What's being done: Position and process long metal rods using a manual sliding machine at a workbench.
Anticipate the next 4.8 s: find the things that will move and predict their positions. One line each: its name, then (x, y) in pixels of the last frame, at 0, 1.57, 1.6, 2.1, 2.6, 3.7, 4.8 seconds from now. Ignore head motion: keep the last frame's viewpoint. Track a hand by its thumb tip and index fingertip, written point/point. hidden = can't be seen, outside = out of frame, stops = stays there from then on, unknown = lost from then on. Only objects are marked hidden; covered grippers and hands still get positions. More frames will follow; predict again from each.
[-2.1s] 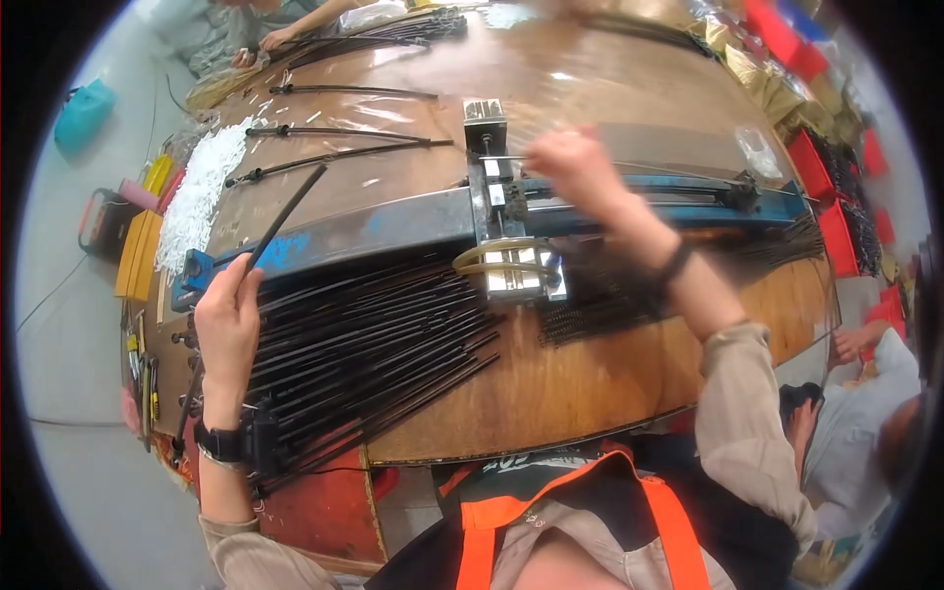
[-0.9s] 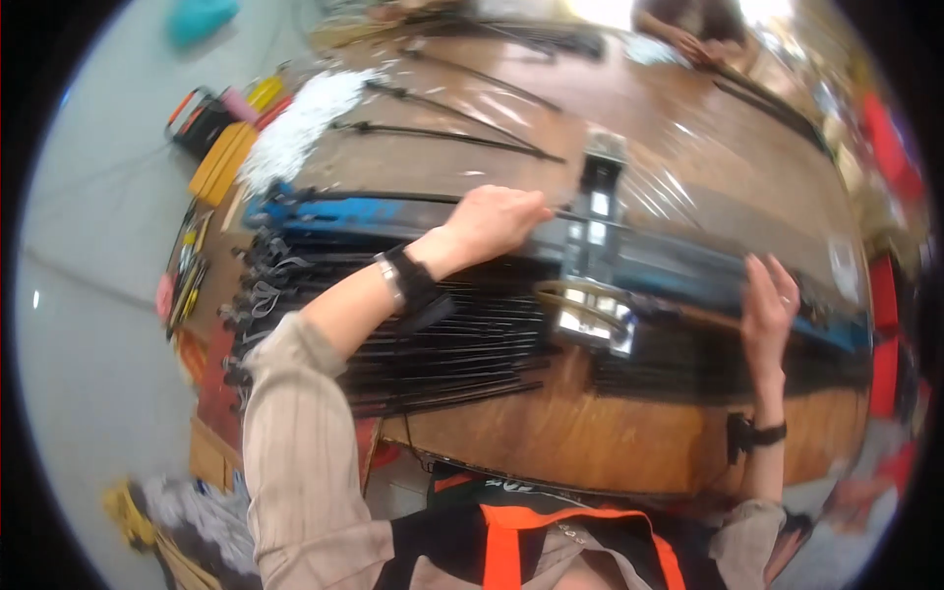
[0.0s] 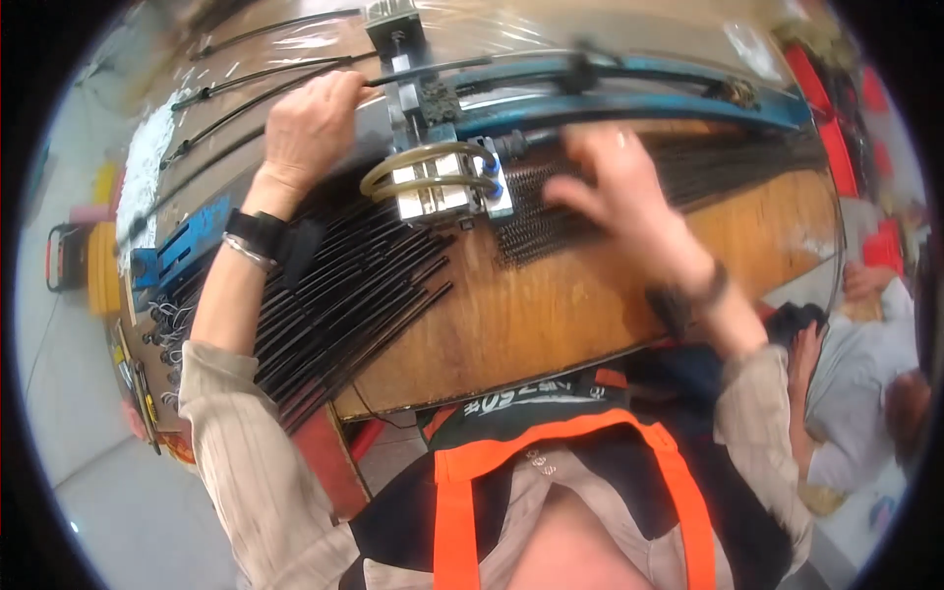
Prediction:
black umbrella shaft rod: hidden (359, 194) (336, 170) (401, 112) (319, 141) (189, 261) (298, 149)
long thin coil spring: hidden (663, 168) (696, 149) (727, 123) (718, 164) (344, 102) hidden
black metal sliding carriage: (580, 69) (580, 69) (580, 69) (580, 69) (580, 69) (580, 69) (718, 84)
left hand: (353, 93)/(346, 91) (471, 214)/(496, 188) (468, 181)/(496, 153) (553, 101)/(590, 86) (460, 124)/(513, 95) (169, 254)/(164, 246) (385, 105)/(376, 113)
right hand: (563, 199)/(570, 180) (622, 203)/(635, 154) (645, 182)/(662, 141) (680, 127)/(701, 93) (647, 148)/(660, 111) (372, 104)/(373, 94) (692, 73)/(696, 71)

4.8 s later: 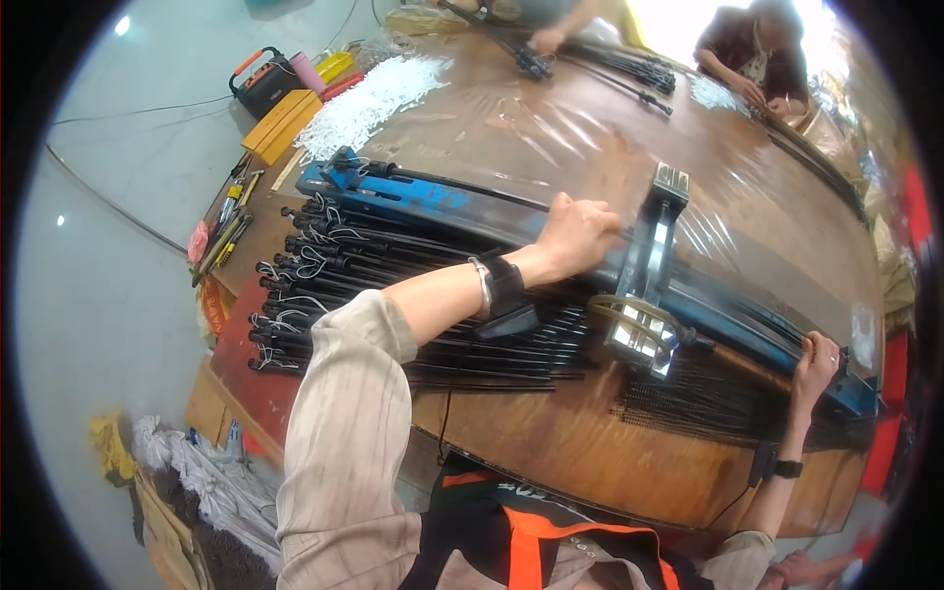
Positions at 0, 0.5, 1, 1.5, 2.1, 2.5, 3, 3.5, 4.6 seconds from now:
black umbrella shaft rod: (509, 199) (509, 207) (513, 212) (490, 158) (519, 109) stops
black umbrella shaft rod: hidden hidden hidden hidden hidden hidden (503, 362) (666, 312) (538, 344)
long thin coil spring: hidden hidden hidden hidden hidden hidden (717, 424) (791, 393) (764, 407)
black metal sliding carriage: (820, 354) (764, 324) (831, 368) stops
left hand: (622, 239)/(610, 237) (611, 234)/(599, 233) (615, 237)/(600, 235) (539, 205)/(537, 199) (524, 321)/(517, 307) (529, 350)/(528, 344) (546, 381)/(556, 369) (657, 330)/(689, 325) (580, 373)/(596, 361)
right hand: (808, 338)/(812, 338) (753, 355)/(759, 336) (687, 364)/(693, 341) (644, 396)/(654, 379) (649, 386)/(657, 379) (639, 392)/(646, 386) (646, 402)/(651, 386) (758, 388)/(778, 366) (730, 392)/(734, 380)

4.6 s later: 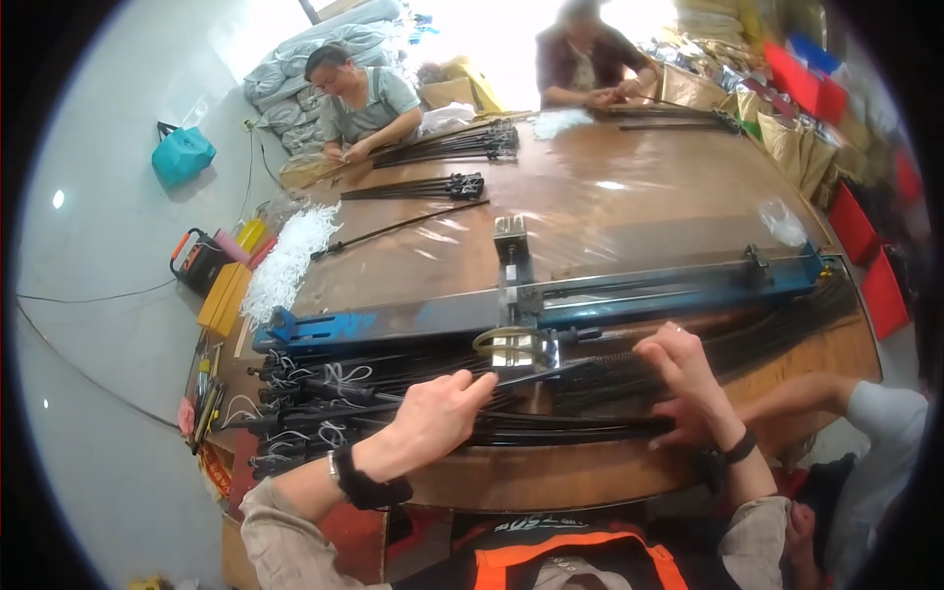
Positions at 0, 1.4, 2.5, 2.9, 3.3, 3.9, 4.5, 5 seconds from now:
black umbrella shaft rod: (443, 392) (299, 293) (429, 299) (418, 295) (419, 300) (414, 307) (391, 255) (394, 247)
long thin coil spring: (679, 342) (542, 213) hidden hidden hidden hidden hidden hidden
black metal sliding carriage: (754, 270) (754, 270) (741, 260) (735, 260) (729, 265) stops
left hand: (487, 401)/(493, 386) (304, 296)/(305, 287) (461, 298)/(453, 297) (479, 287)/(469, 293) (479, 292)/(469, 297) (469, 292)/(457, 297) (427, 270)/(426, 264) (524, 461)/(531, 445)
right hand: (635, 350)/(636, 339) (523, 275)/(521, 266) (725, 262)/(728, 262) (720, 263)/(724, 261) (721, 272)/(717, 261) (614, 346)/(611, 325) (595, 462)/(589, 411) (582, 452)/(586, 432)

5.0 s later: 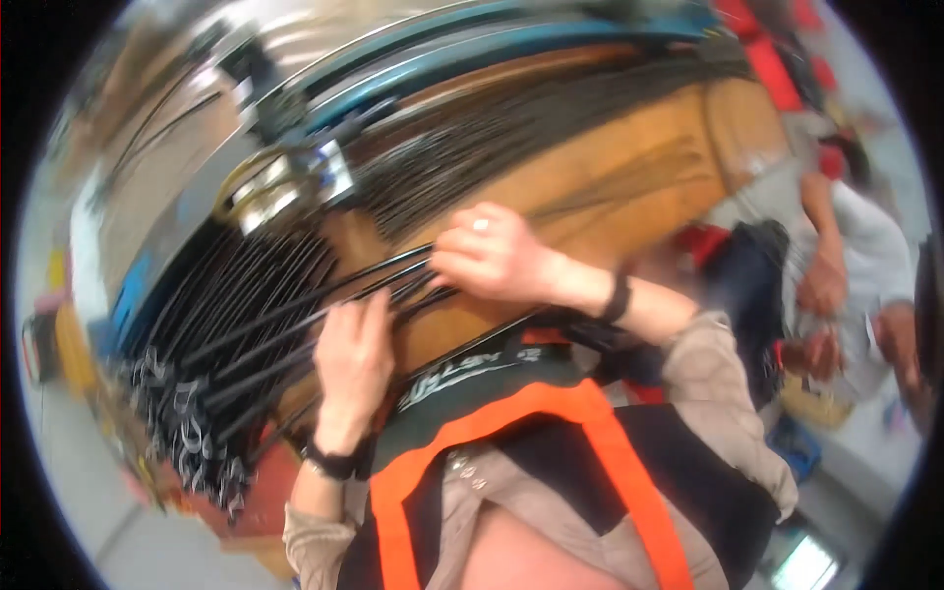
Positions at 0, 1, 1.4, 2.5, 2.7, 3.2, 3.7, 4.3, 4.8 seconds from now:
black umbrella shaft rod: (159, 154) (157, 134) (157, 134) (157, 134) (157, 134) (157, 134) (157, 134) hidden hidden
black umbrella shaft rod: (339, 313) (87, 333) (109, 334) (174, 201) (170, 216) (193, 190) (196, 201) (166, 131) (166, 131)
black umbrella shaft rod: hidden hidden hidden hidden hidden hidden hidden (326, 343) (254, 301)
long thin coil spring: hidden outside (211, 134) hidden hidden hidden hidden hidden hidden
black metal sliding carriage: outside outside outside (602, 7) (601, 6) (469, 26) (617, 0) stops
left hand: (387, 319)/(383, 297) (72, 351)/(58, 329) (95, 336)/(84, 319) (248, 122)/(241, 136) (246, 127)/(241, 139) (240, 134)/(236, 143) (241, 142)/(234, 154) (266, 262)/(266, 248) (321, 269)/(322, 238)
right hand: (454, 276)/(447, 250) (236, 103)/(232, 93) (237, 134)/(241, 124) (575, 1)/outside (573, 1)/outside (491, 76)/(473, 56) (428, 133)/(407, 114) (484, 286)/(474, 274) (539, 147)/(534, 121)

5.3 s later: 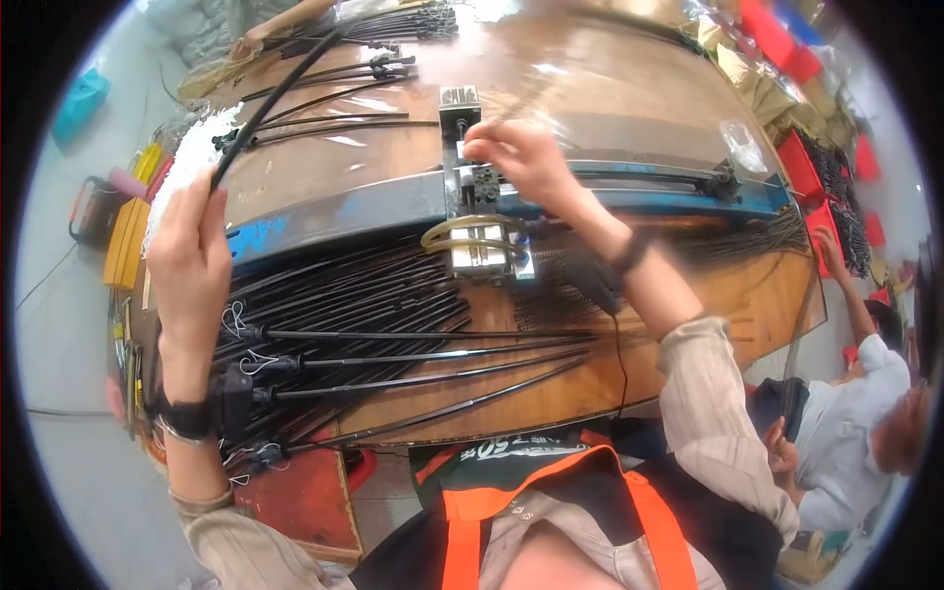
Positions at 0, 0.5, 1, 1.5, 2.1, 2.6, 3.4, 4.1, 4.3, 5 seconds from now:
black umbrella shaft rod: (207, 195) (218, 255) (219, 257) (331, 201) (321, 202) (333, 201) (293, 173) (309, 149) stops
long thin coil spring: (524, 96) (467, 68) (394, 155) hidden hidden hidden hidden hidden hidden hidden
black metal sliding carriage: (721, 183) (721, 183) (721, 183) (696, 170) (698, 178) (718, 181) stops
left hand: (206, 197)/(207, 165) (223, 243)/(219, 220) (230, 240)/(225, 219) (373, 198)/(375, 189) (416, 181)/(405, 187) (407, 179)/(394, 187) (329, 188)/(318, 189) (342, 289)/(355, 265) (353, 328)/(370, 295) (423, 335)/(439, 305)
right hand: (471, 148)/(468, 138) (425, 162)/(422, 157) (415, 174)/(416, 170) (679, 169)/(678, 165) (674, 174)/(673, 165) (588, 236)/(583, 216) (556, 303)/(563, 287) (537, 304)/(531, 291) (522, 309)/(521, 302) (537, 312)/(536, 306)

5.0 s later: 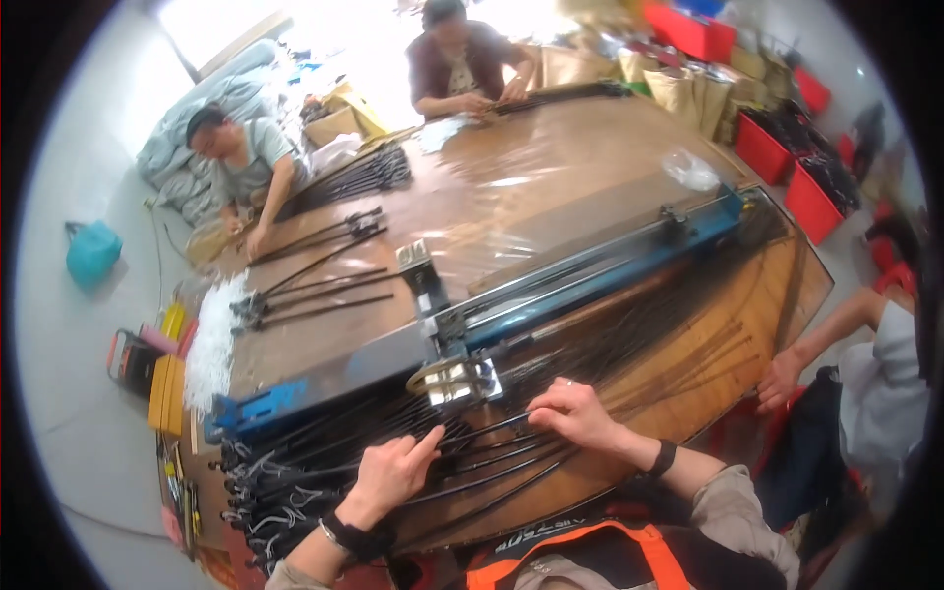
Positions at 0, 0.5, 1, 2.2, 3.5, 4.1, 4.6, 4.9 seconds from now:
black umbrella shaft rod: (413, 450) (433, 439) (486, 299) (262, 321) (266, 391) (264, 402) (256, 419) (317, 352)
long thin coil spring: (619, 386) (619, 362) (676, 273) (575, 288) (426, 232) (395, 226) hidden hidden
black metal sliding carriage: (671, 226) (671, 226) (671, 226) (671, 226) (671, 226) (671, 226) (671, 226) (650, 229)
left hand: (436, 456)/(443, 430) (472, 435)/(492, 407) (502, 312)/(519, 296) (264, 334)/(263, 313) (279, 379)/(272, 366) (274, 395)/(267, 385) (276, 401)/(269, 391) (389, 335)/(382, 332)
right hand: (531, 417)/(531, 412) (564, 395)/(555, 382) (639, 284)/(645, 254) (568, 295)/(565, 283) (401, 293)/(400, 291) (399, 302)/(398, 297) (499, 281)/(493, 286) (633, 235)/(633, 233)

